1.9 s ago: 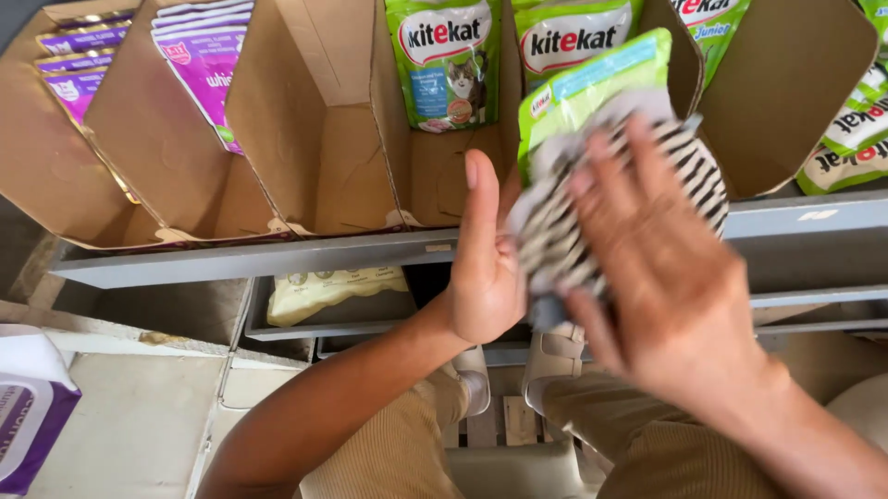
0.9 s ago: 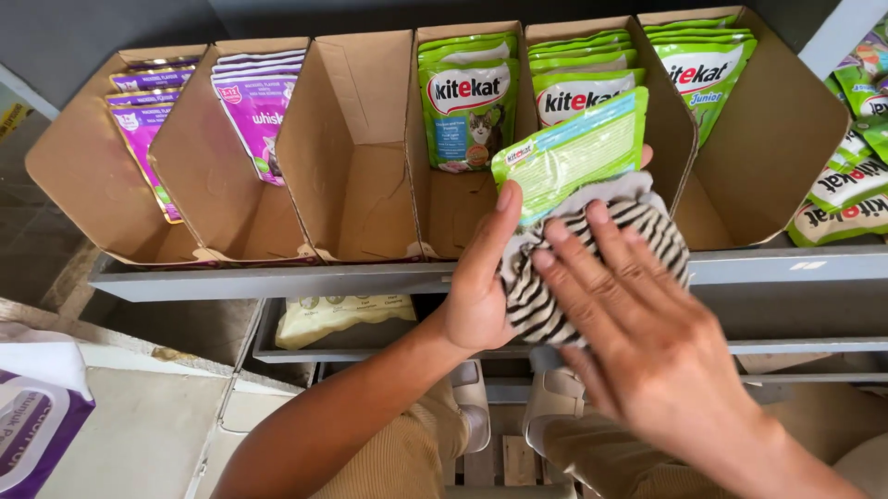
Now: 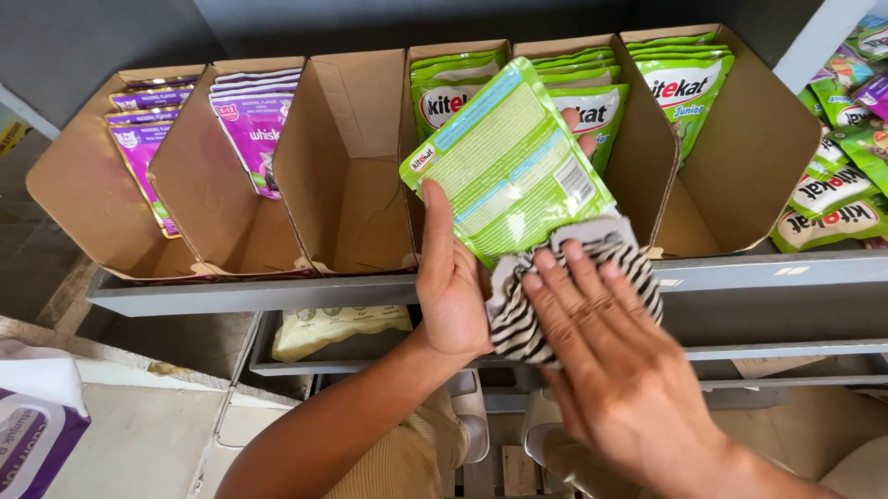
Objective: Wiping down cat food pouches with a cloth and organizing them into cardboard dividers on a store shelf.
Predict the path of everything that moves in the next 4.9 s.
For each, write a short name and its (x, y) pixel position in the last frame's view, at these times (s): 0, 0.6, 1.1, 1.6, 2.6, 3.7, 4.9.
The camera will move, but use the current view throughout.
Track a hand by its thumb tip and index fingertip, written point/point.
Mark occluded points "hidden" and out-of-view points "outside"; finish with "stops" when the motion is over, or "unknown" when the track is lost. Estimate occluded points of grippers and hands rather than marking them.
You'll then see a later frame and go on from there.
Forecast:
black-and-white striped cloth: (572, 291) (583, 292) (632, 247) (669, 242) (613, 261) (654, 349) (643, 312)
green Kitekat Junior pouch: (509, 169) (518, 172) (511, 175) (532, 189) (592, 195) (583, 301) hidden
left hand: (430, 195)/(496, 138) (441, 190)/(526, 128) (439, 178)/(531, 113) (458, 185)/(549, 118) (464, 225)/(606, 189) (575, 291)/(577, 235) unknown
right hand: (549, 364)/(540, 270) (565, 357)/(553, 267) (590, 324)/(586, 233) (645, 314)/(648, 233) (576, 335)/(582, 236) (616, 350)/(608, 314) (615, 320)/(624, 244)

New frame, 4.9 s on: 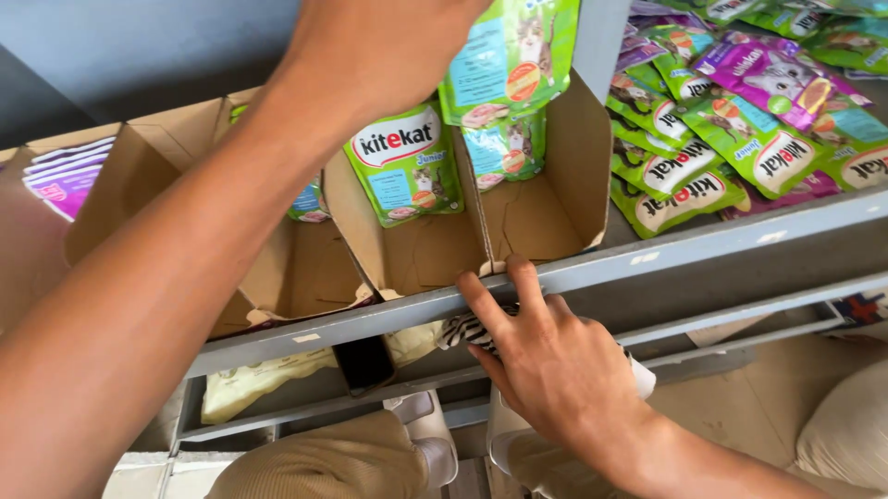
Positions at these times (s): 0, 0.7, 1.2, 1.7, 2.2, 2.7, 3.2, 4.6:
black-and-white striped cloth: (506, 333) (511, 335) (526, 339) (529, 339) (616, 355) (610, 375) (624, 383) (519, 351)
green Kitekat Junior pouch: hidden (512, 110) (488, 103) (496, 126) (432, 121) stops
purple Whiskas pouch: (771, 76) (771, 76) (771, 76) (771, 76) (771, 76) (771, 76) (759, 100) (738, 65)
right hand: (487, 343)/(475, 267) (484, 348)/(476, 273) (489, 344)/(488, 298) (479, 344)/(484, 289) (485, 335)/(499, 309) (511, 333)/(480, 288) (516, 335)/(501, 304) (481, 363)/(470, 283)

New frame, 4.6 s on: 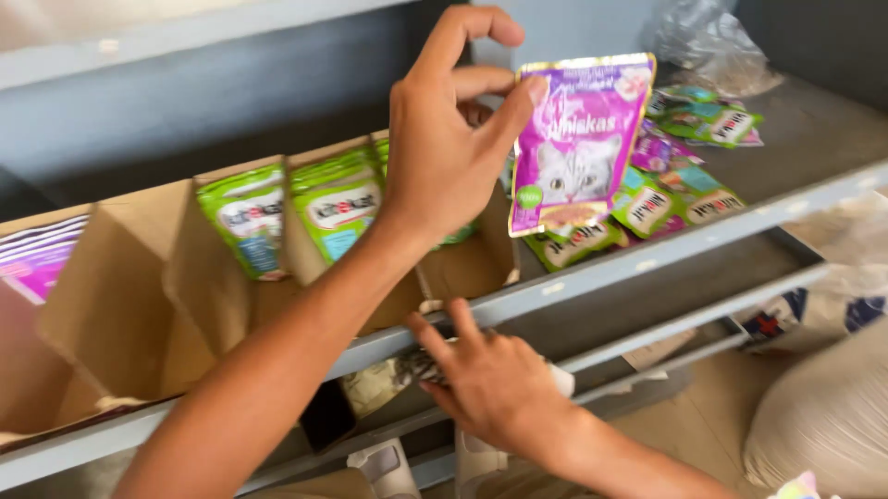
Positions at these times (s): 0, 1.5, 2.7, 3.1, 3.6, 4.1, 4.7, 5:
black-and-white striped cloth: (465, 363) (411, 271) (402, 276) (390, 293) (402, 265) (376, 303) (379, 308) (375, 301)
purple Whiskas pouch: (579, 144) (380, 254) (368, 281) (384, 244) (360, 270) (386, 243) (379, 242) (376, 240)
left hand: (540, 91)/(530, 91) (309, 267)/(407, 234) (303, 291)/(400, 248) (318, 291)/(397, 259) (291, 289)/(390, 238) (309, 290)/(398, 265) (308, 292)/(386, 268) (305, 286)/(380, 260)
right hand: (434, 377)/(422, 308) (391, 330)/(389, 256) (379, 336)/(376, 258) (368, 358)/(358, 278) (381, 330)/(374, 253) (358, 369)/(348, 292) (359, 372)/(349, 295) (359, 363)/(348, 283)

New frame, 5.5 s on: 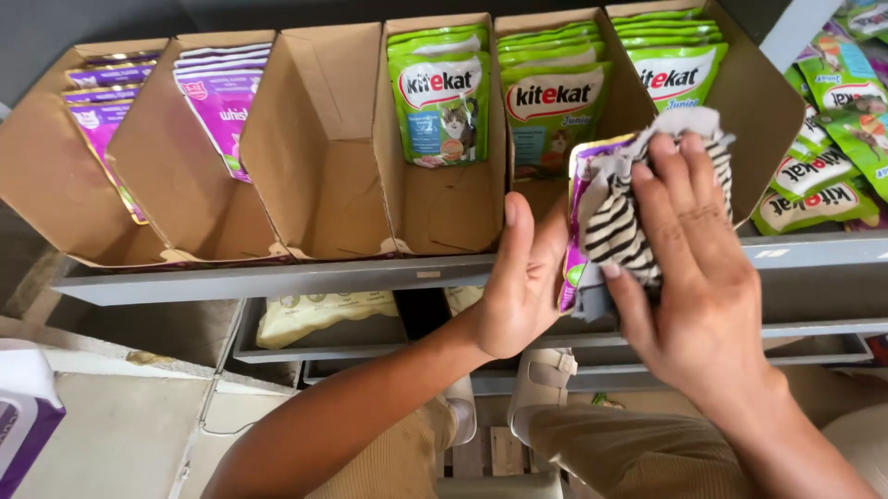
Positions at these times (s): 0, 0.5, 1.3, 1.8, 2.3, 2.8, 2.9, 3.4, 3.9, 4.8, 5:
black-and-white striped cloth: (645, 208) (598, 214) (625, 209) (613, 190) (592, 229) (611, 220) (596, 230) (610, 218) (581, 239) (565, 263) (602, 225)
purple Whiskas pouch: (586, 208) (589, 140) (569, 159) (557, 169) (572, 145) (584, 144) (587, 145) (570, 154) (525, 145) (496, 140) (490, 143)
left hand: (510, 201)/(629, 164) (482, 184)/(598, 164) (504, 195)/(613, 180) (468, 172)/(585, 134) (515, 180)/(563, 154) (534, 179)/(601, 160) (530, 180)/(595, 168) (516, 182)/(572, 148) (460, 160)/(530, 122) (415, 156)/(484, 100) (410, 144)/(508, 83)
right hand: (598, 276)/(625, 178) (558, 291)/(573, 193) (568, 283)/(591, 179) (571, 263)/(595, 162) (563, 309)/(566, 213) (571, 296)/(588, 198) (563, 310)/(566, 216) (565, 304)/(568, 211) (558, 325)/(535, 239) (548, 341)/(531, 249) (573, 305)/(568, 209)

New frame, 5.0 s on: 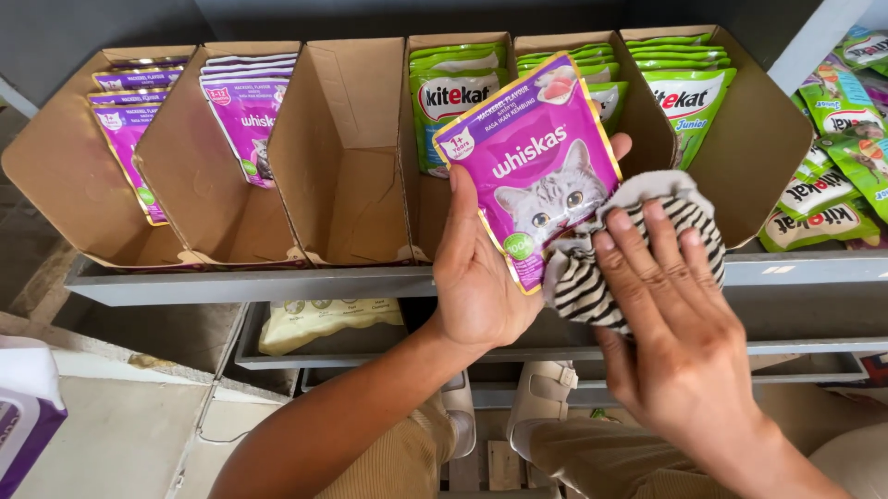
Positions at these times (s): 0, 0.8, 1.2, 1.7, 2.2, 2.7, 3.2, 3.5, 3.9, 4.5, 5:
black-and-white striped cloth: (634, 252) (606, 274) (722, 274) (718, 308) (689, 285) (647, 277) (677, 246) (672, 254) (633, 285) (629, 290) (674, 245)
purple Whiskas pouch: (531, 169) (543, 164) (639, 165) (700, 166) (639, 161) (592, 150) (579, 161) (575, 168) (590, 165) (589, 164) (567, 181)
left hand: (457, 166)/(552, 115) (469, 176)/(548, 126) (560, 170)/(656, 121) (636, 172)/(723, 127) (566, 163)/(657, 117) (516, 157)/(606, 108) (504, 160)/(594, 109) (501, 163)/(601, 115) (511, 166)/(581, 129) (513, 161)/(605, 120) (506, 160)/(607, 114)
right hand: (600, 328)/(603, 235) (589, 356)/(579, 264) (676, 361)/(685, 265) (698, 378)/(707, 279) (658, 361)/(666, 264) (635, 351)/(632, 251) (636, 335)/(640, 234) (629, 339)/(631, 242) (619, 355)/(608, 259) (629, 355)/(603, 271) (670, 324)/(664, 231)

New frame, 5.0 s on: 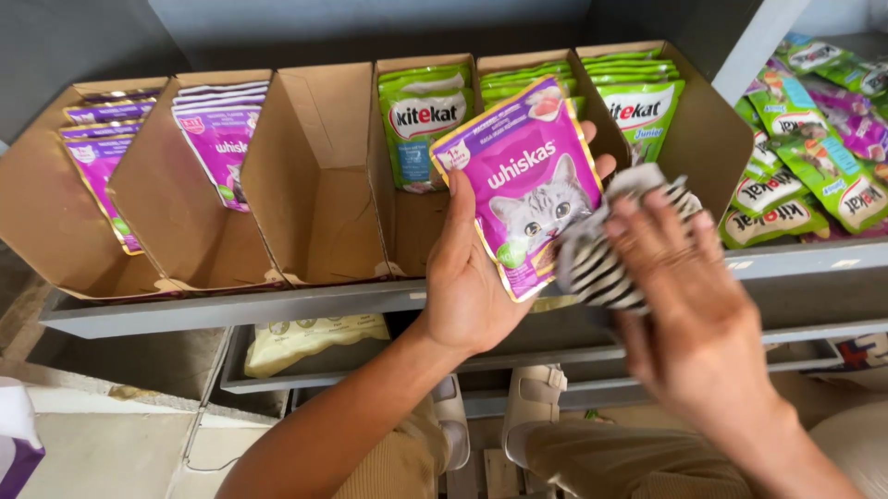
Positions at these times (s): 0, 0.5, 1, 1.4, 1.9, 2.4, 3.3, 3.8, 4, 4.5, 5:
black-and-white striped cloth: (627, 240) (585, 269) (615, 278) (638, 257) (626, 267) (644, 245) (635, 242) (616, 264) (616, 259) (710, 306) (607, 286)
purple Whiskas pouch: (522, 184) (570, 197) (694, 194) (591, 205) (636, 183) (596, 201) (582, 207) (576, 202) (598, 188) (662, 226) (610, 202)
left hand: (460, 167)/(555, 118) (447, 196)/(585, 174) (522, 229)/(635, 232) (509, 222)/(636, 213) (505, 224)/(636, 224) (496, 223)/(639, 207) (490, 212)/(630, 195) (500, 222)/(628, 216) (495, 221)/(624, 211) (594, 242)/(581, 154) (531, 215)/(605, 182)
right hand: (630, 315)/(616, 227) (570, 334)/(556, 254) (580, 334)/(585, 250) (591, 319)/(608, 227) (580, 341)/(588, 241) (607, 305)/(628, 211) (589, 303)/(616, 209) (577, 329)/(587, 238) (578, 331)/(602, 226) (675, 288)/(679, 268) (616, 326)/(640, 248)

